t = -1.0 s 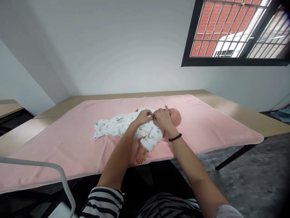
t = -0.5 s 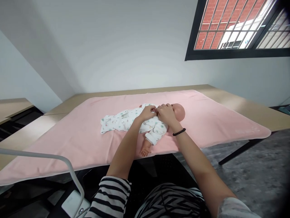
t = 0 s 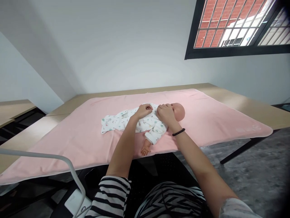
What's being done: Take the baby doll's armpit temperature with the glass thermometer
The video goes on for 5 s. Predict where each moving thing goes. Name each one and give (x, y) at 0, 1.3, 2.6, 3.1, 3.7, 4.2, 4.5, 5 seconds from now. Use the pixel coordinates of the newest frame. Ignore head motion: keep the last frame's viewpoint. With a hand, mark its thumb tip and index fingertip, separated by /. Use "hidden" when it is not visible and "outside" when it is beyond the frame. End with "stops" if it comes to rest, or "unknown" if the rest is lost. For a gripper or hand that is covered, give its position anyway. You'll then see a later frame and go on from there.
left hand: (151, 112)/(153, 111) (147, 114)/(147, 114) (147, 116)/(147, 115) (147, 116)/(147, 116) (143, 112)/(143, 113) (140, 117)/(138, 115) (139, 117)/(138, 116) (140, 118)/(140, 117)

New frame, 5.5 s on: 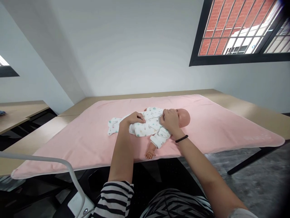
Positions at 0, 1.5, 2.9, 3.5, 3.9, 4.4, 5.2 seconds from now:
white patterned baby top: (151, 124) (150, 128) (153, 129) (153, 131) (154, 128) stops
glass thermometer with blue tip: hidden hidden (173, 112) (161, 109) (160, 109) hidden hidden
left hand: (145, 123)/(145, 122) (141, 117)/(141, 119) (153, 108)/(153, 109) (154, 106)/(154, 109) (154, 107)/(151, 109) (152, 106)/(151, 106) (151, 106)/(146, 109)
right hand: (163, 115)/(163, 116) (164, 114)/(162, 115) (179, 113)/(181, 113) (167, 107)/(167, 108) (163, 110)/(162, 110) (163, 110)/(162, 111) (161, 106)/(159, 108)

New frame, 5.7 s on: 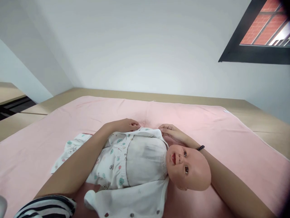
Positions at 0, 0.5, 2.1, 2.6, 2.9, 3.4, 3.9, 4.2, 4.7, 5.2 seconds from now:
white patterned baby top: (138, 172) (138, 172) (138, 162) (138, 162) (138, 162) (135, 167) stops
left hand: (141, 127)/(139, 131) (127, 130)/(126, 132) unknown
right hand: (160, 130)/(159, 132) (161, 132)/(157, 134) (145, 210)/(154, 207) unknown

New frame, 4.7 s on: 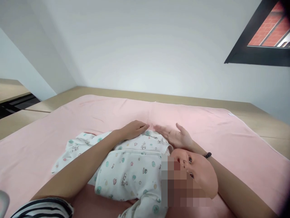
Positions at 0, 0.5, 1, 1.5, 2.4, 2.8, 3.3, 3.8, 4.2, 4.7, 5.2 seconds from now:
right hand: (175, 123)/(158, 127) (176, 120)/(157, 128) (170, 125)/(154, 133) (171, 125)/(154, 132) (170, 127)/(154, 132) (169, 127)/(154, 132) (169, 129)/(154, 132) (169, 129)/(155, 132) (169, 130)/(155, 132) (169, 131)/(156, 131) (167, 135)/(155, 134)

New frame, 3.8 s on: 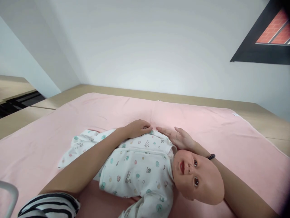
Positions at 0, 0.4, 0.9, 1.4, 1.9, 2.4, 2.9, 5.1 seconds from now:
right hand: (173, 128)/(158, 131) (172, 129)/(158, 131) (172, 129)/(159, 130) (170, 133)/(158, 132) (169, 134)/(157, 132) (169, 136)/(157, 131) (171, 131)/(159, 129) (168, 133)/(156, 130)

